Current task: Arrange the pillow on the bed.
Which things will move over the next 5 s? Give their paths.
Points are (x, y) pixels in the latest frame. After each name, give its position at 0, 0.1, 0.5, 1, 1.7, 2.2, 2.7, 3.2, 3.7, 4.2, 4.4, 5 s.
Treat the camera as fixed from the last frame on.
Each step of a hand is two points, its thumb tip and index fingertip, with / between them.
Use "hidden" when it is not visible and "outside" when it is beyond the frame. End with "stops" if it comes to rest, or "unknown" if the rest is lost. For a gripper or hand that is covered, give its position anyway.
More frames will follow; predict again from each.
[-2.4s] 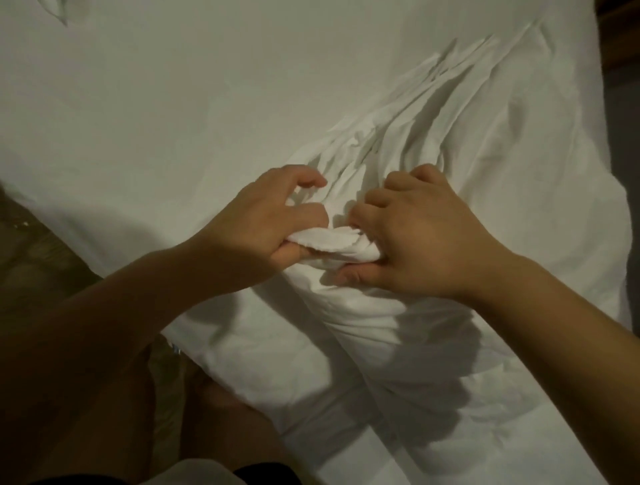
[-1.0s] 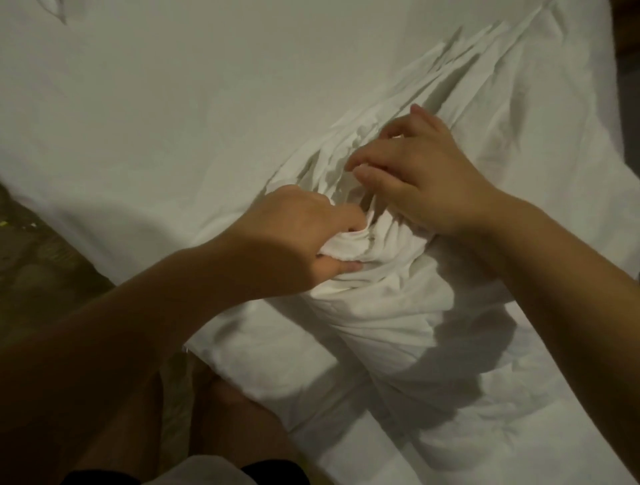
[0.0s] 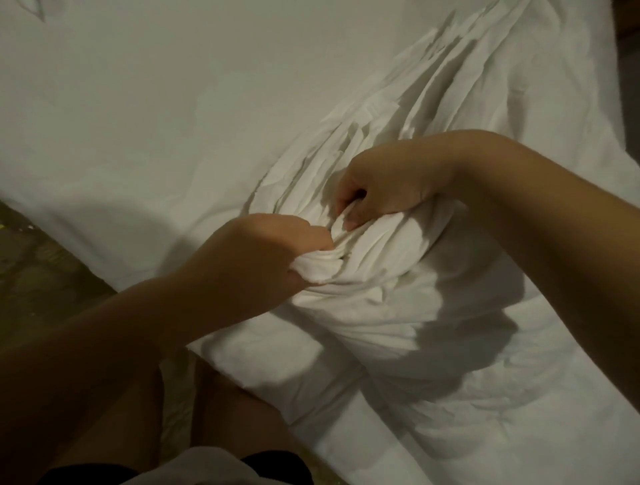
folded white duvet: (480, 310) (481, 313) (484, 333) (480, 326) (483, 320) (473, 315) (478, 308) (470, 326) (460, 335) (459, 313) (456, 312) (451, 300)
left hand: (314, 251)/(310, 253) (317, 246)/(304, 248) (337, 285)/(329, 241) (339, 263)/(344, 216) (341, 198)/(330, 192) (308, 220)/(301, 223) (314, 202)/(308, 213) (313, 232)/(327, 200) (316, 211)/(309, 232) (287, 191)/(274, 190) (299, 193)/(298, 197) (288, 203)/(279, 213)
right hand: (335, 223)/(330, 222) (339, 218)/(329, 221) (337, 174)/(359, 198) (340, 196)/(335, 174) (372, 217)/(359, 178) (351, 212)/(358, 200) (356, 211)/(355, 213) (326, 224)/(329, 214) (314, 215)/(327, 217) (311, 196)/(316, 182) (302, 174)/(318, 183) (312, 179)/(328, 180)

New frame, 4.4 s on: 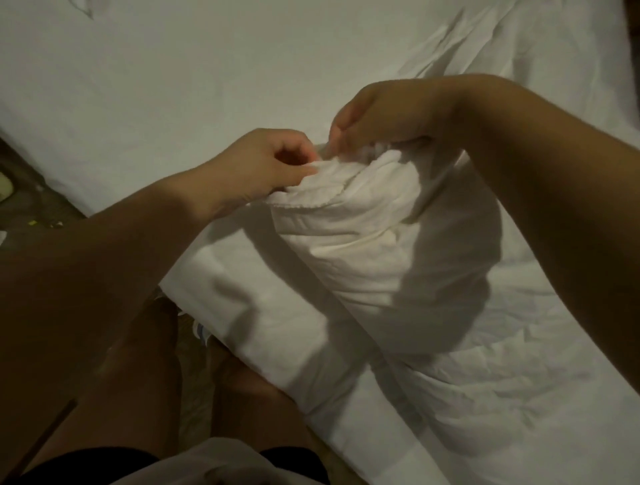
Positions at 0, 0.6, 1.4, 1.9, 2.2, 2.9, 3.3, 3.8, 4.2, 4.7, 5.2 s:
folded white duvet: (475, 280) (470, 269) (476, 274) (478, 285) (498, 256) (502, 256) (500, 253) (499, 240) (495, 237) (448, 290) (459, 295)
left hand: (322, 170)/(321, 173) (312, 177)/(302, 190) (321, 193)/(318, 200) (312, 166)/(320, 164) (321, 180)/(340, 185) (335, 170)/(335, 180) (323, 179)/(298, 190) (330, 178)/(322, 176) (313, 186)/(313, 186) (308, 166)/(312, 166) (297, 165)/(293, 157)
right hand: (325, 151)/(339, 161) (334, 158)/(349, 158) (340, 192)/(333, 178) (355, 191)/(356, 188) (364, 220)/(356, 210) (359, 218)/(350, 210) (351, 208)/(341, 201) (341, 196)/(329, 194) (338, 191)/(332, 190) (332, 142)/(332, 149) (318, 169)/(331, 168)

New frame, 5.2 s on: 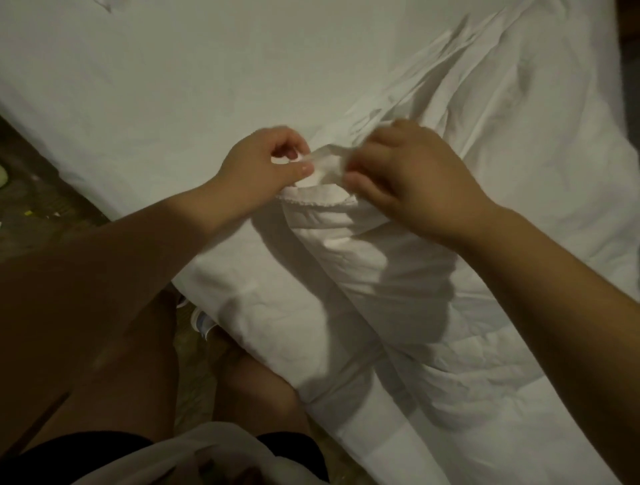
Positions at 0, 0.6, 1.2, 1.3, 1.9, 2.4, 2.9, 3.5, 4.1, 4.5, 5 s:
folded white duvet: (465, 290) (506, 266) (451, 305) (441, 297) (467, 280) (436, 286) (445, 281) (447, 257) (446, 236) (438, 249) (395, 271)
left hand: (313, 164)/(309, 157) (346, 214)/(338, 206) (307, 152)/(309, 150) (342, 180)/(319, 143) (371, 139)/(344, 158) (329, 144)/(303, 146) (409, 115)/(381, 77) (487, 71)/(434, 55) (491, 53)/(439, 44) (483, 58)/(447, 73) (497, 108)/(503, 66)
right hand: (339, 170)/(347, 169) (358, 234)/(359, 234) (344, 142)/(344, 152) (323, 116)/(319, 125) (388, 86)/(382, 104) (396, 116)/(407, 77) (505, 76)/(537, 32) (479, 48)/(483, 58) (508, 29)/(496, 56) (499, 54)/(490, 87) (465, 76)/(458, 86)

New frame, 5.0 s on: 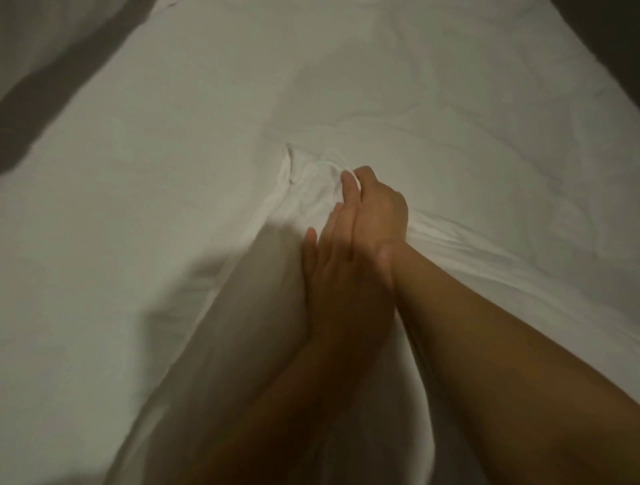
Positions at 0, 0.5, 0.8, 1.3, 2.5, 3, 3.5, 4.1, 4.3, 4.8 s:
folded white duvet: (385, 410) outside outside outside (537, 442) (502, 403) (525, 455) (507, 434) (515, 452) (525, 436)
left hand: (386, 249)/(369, 191) (523, 462)/(468, 338) unknown
right hand: (350, 177)/(353, 182) (514, 332)/(509, 280) unknown

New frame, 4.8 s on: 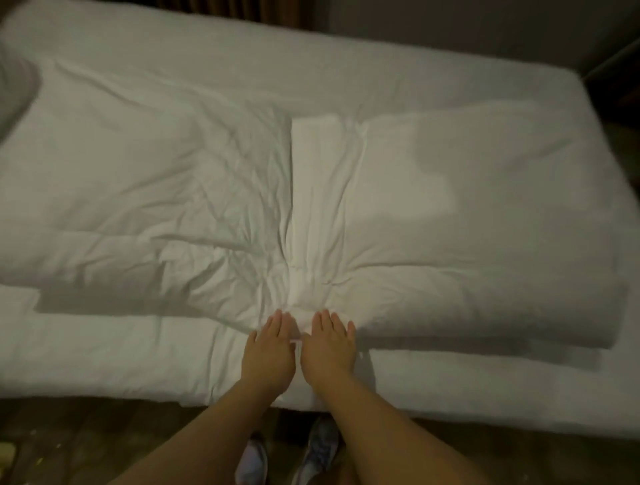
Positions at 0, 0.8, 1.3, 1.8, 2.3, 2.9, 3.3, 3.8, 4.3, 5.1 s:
folded white duvet: (315, 220) (315, 220) (315, 220) (335, 215) (346, 200) (267, 195) (235, 200) (196, 203) (195, 190) (219, 190)
left hand: (295, 335)/(286, 307) (541, 288)/(562, 220) (628, 243)/(624, 202) (576, 240)/(568, 205) (617, 182)/(604, 145) (353, 6)/outside outside outside outside outside
right hand: (305, 331)/(319, 305) (576, 254)/(615, 216) (636, 233)/outside (561, 232)/(549, 227) (605, 172)/(589, 176) outside outside outside outside outside

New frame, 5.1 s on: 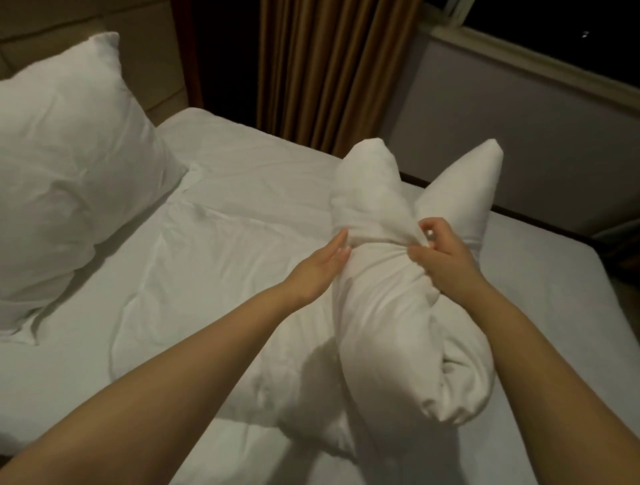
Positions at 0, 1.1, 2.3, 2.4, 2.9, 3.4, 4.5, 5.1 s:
folded white duvet: (335, 325) (465, 338) (416, 300) (414, 300) (404, 306) (397, 295) (392, 327) (390, 347)
left hand: (350, 243)/(347, 224) (443, 305)/(440, 282) (372, 315)/(370, 291) (378, 311)/(379, 292) (396, 306)/(398, 282) (396, 310)/(400, 287) (379, 363)/(383, 326) (376, 409)/(371, 364)
right hand: (405, 247)/(410, 229) (600, 314)/(616, 302) (529, 299)/(537, 293) (533, 306)/(540, 303) (529, 323)/(544, 325) (542, 327)/(540, 330) (524, 332)/(540, 329) (529, 340)/(537, 338)

